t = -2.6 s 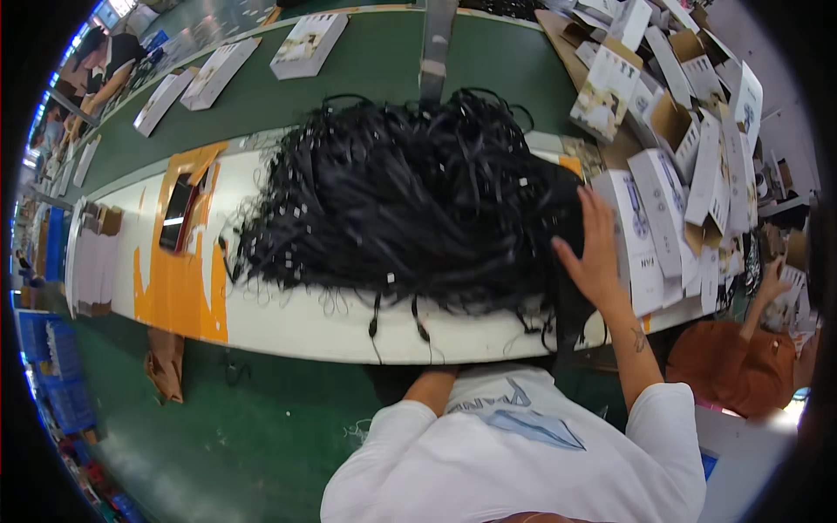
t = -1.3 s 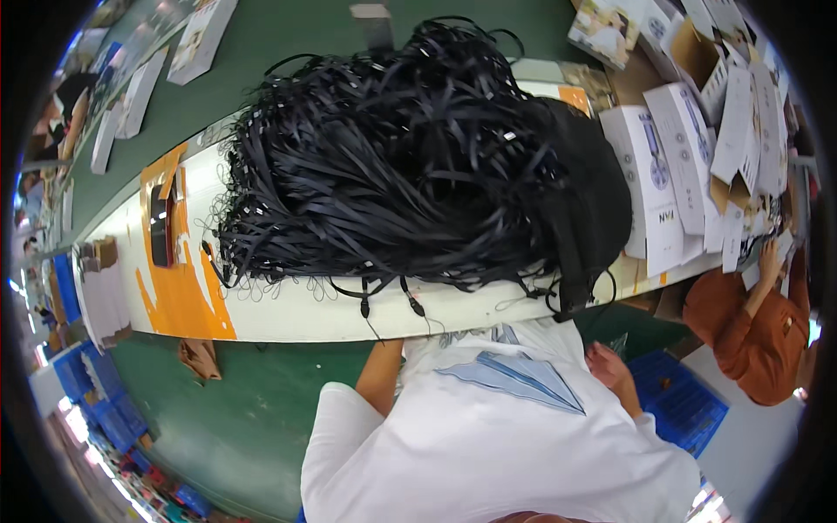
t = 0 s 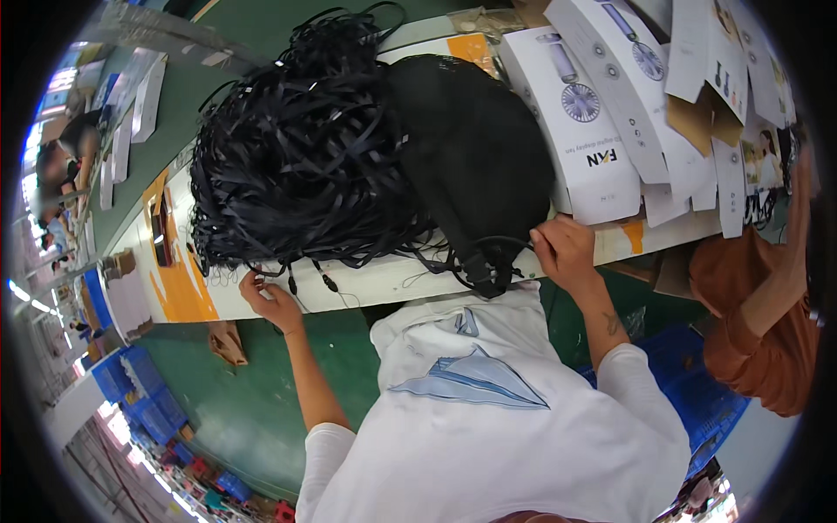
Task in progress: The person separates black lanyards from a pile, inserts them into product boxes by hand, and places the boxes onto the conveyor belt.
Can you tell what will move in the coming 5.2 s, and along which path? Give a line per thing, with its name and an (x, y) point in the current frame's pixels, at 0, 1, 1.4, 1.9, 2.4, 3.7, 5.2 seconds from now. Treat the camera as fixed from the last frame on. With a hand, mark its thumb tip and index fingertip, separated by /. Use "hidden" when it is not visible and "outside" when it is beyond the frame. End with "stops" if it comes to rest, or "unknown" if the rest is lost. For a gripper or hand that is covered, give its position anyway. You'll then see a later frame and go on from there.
pile of black lanyards: (301, 163) (301, 163) (291, 138) (298, 143) (348, 157) (366, 159) (359, 175)
left hand: (265, 286)/(254, 269) (316, 261)/(275, 213) (338, 186)/(326, 128) (364, 186)/(355, 147) (435, 230)/(442, 183) (317, 291)/(295, 222) (327, 287)/(312, 227)
right hand: (534, 233)/(545, 239) (571, 227)/(571, 239) (451, 230)/(427, 185) (498, 191)/(483, 138) (443, 264)/(426, 224) (491, 279)/(461, 256) (362, 159)/(352, 118)

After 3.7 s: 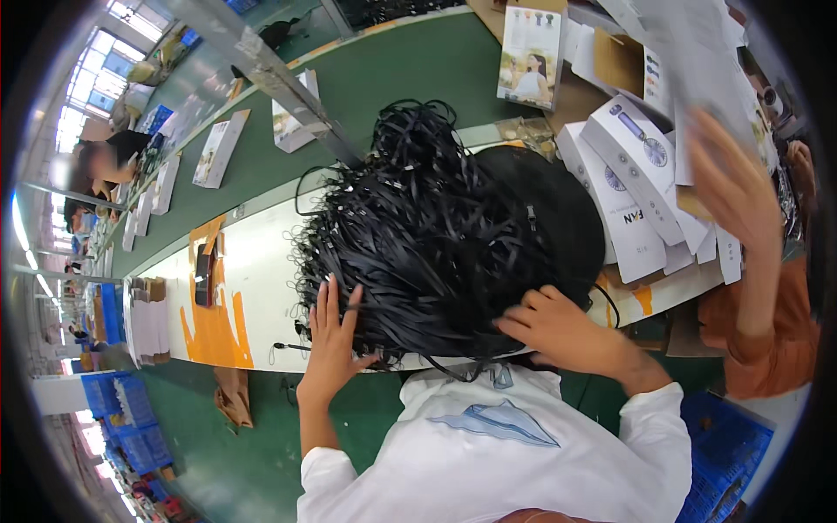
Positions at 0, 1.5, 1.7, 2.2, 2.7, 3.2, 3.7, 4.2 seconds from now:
pile of black lanyards: (418, 248) (408, 263) (430, 277) stops
white fan box: (530, 52) (530, 52) (530, 52) (530, 52) (530, 52) (530, 52) (503, 51) (433, 148)
black lanyard: hidden hidden hidden (435, 270) (550, 230) (612, 205) (661, 235) outside
left hand: (368, 359)/(361, 293) (385, 353)/(383, 297) (361, 339)/(355, 298) (433, 279)/(424, 196) (572, 352)/(588, 302) (579, 225)/(580, 222) (514, 97)/(474, 42) (408, 256)/(359, 161)
right hand: (530, 349)/(507, 330) (434, 245)/(429, 210) (500, 267)/(504, 252) (451, 284)/(449, 265) (622, 259)/(601, 149) (648, 184)/(630, 192) (687, 221)/(679, 220) outside

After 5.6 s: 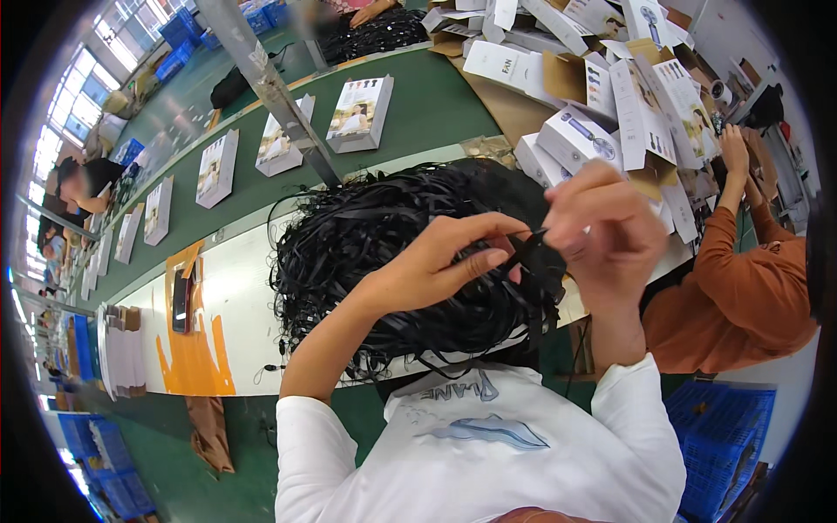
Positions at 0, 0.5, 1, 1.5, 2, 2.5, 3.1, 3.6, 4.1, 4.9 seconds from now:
black lanyard: (530, 245) (569, 197) (602, 110) (439, 156) (431, 133) (659, 32) hidden hidden hidden hidden
black lanyard: hidden hidden hidden hidden hidden hidden hidden (499, 220) (484, 214) (471, 218)
left hand: (510, 256)/(526, 234) (442, 204)/(445, 207) (596, 11)/(588, 20) (419, 137)/(431, 123) (456, 122)/(470, 52) (425, 27)/(466, 34) (503, 210)/(503, 208) (483, 219)/(483, 207) (472, 211)/(473, 194) (480, 230)/(471, 197)
right hand: (550, 227)/(560, 225) (738, 193)/(740, 168) (537, 258)/(527, 34) (523, 188)/(463, 128) (451, 157)/(460, 160) (768, 100)/(751, 111) (541, 216)/(550, 177) (520, 211)/(510, 209) (498, 223)/(497, 220) (475, 225)/(474, 219)

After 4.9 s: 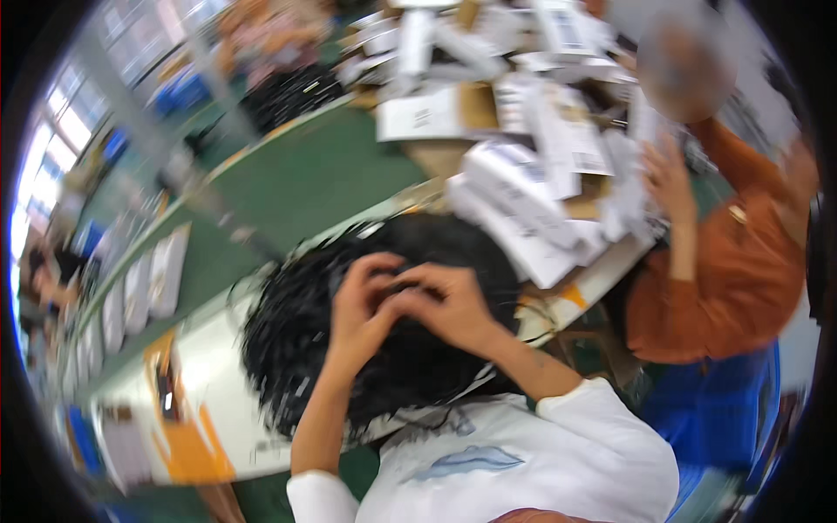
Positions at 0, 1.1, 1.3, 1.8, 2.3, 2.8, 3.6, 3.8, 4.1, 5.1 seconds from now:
white fan box: (517, 190) (517, 190) (517, 190) (517, 190) (517, 190) (517, 190) (461, 164) (381, 186) (344, 179) (283, 170)
black lanyard: (399, 285) hidden hidden (534, 281) (494, 258) (552, 278) (628, 252) (619, 210) (532, 112) hidden
left hand: (410, 294)/(395, 264) (389, 294)/(375, 296) (366, 304)/(356, 313) (470, 338)/(481, 268) (504, 93)/(513, 48) (501, 301)/(508, 283) (431, 195)/(450, 123) (362, 213)/(359, 149) unknown
right hand: (404, 292)/(403, 285) (402, 268)/(407, 261) (454, 218)/(460, 217) (717, 78)/(695, 53) (420, 357)/(380, 305) (611, 233)/(594, 247) (660, 216)/(646, 233) (665, 166)/(653, 184) (626, 47)/(611, 71) (298, 172)/(307, 161)

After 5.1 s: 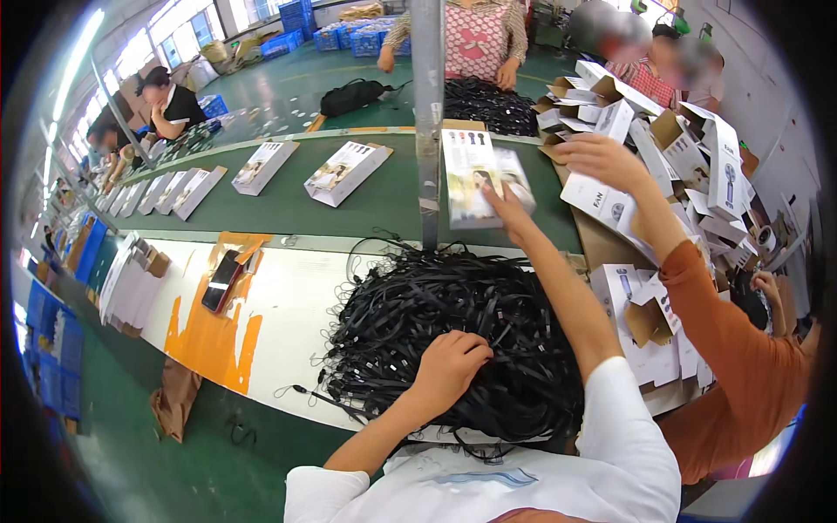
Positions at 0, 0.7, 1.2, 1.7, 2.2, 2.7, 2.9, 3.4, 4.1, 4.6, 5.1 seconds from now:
white fan box: (471, 177) (398, 194) stops
white fan box: (660, 314) (660, 314) (660, 314) (660, 314) (660, 314) (685, 285) (686, 272) (601, 300) (514, 237) (494, 161) (453, 181)
black lanyard: hidden (505, 378) (498, 270) (726, 359) (650, 373) (650, 322) (651, 297) (656, 341) hidden hidden hidden
left hand: (482, 366)/(486, 355) (502, 380)/(493, 378) (439, 78)/(469, 90) (662, 374)/(660, 372) (644, 350)/(664, 352) (620, 356)/(627, 348) (596, 349)/(604, 342) (492, 334)/(489, 253) (455, 301)/(456, 273) (492, 182)/(490, 186) (562, 277)/(575, 267)
right hand: (480, 186)/(485, 179) (475, 184)/(452, 195) (743, 276)/(725, 267) (805, 296)/(806, 297) (636, 394)/(624, 392) (663, 314)/(654, 319) (668, 288)/(662, 297) (646, 351)/(637, 330) (657, 267)/(651, 242) (535, 371)/(537, 361) (563, 372)/(565, 361)

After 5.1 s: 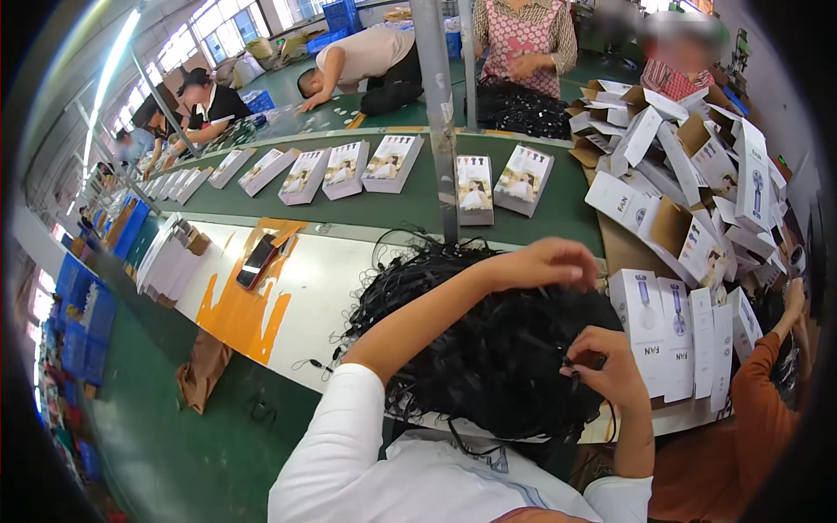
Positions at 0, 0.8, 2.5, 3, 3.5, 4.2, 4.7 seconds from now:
white fan box: (638, 327) (638, 327) (638, 327) (638, 327) (638, 330) (630, 341) (606, 350)
black lanyard: (569, 366) hidden (670, 238) (623, 375) (687, 442) hidden (641, 325)
left hand: (579, 275)/(594, 266) (603, 219)/(613, 220) (563, 252)/(591, 209) (618, 379)/(619, 387) (628, 384)/(672, 377) (641, 273)/(670, 283) (641, 285)/(683, 278)

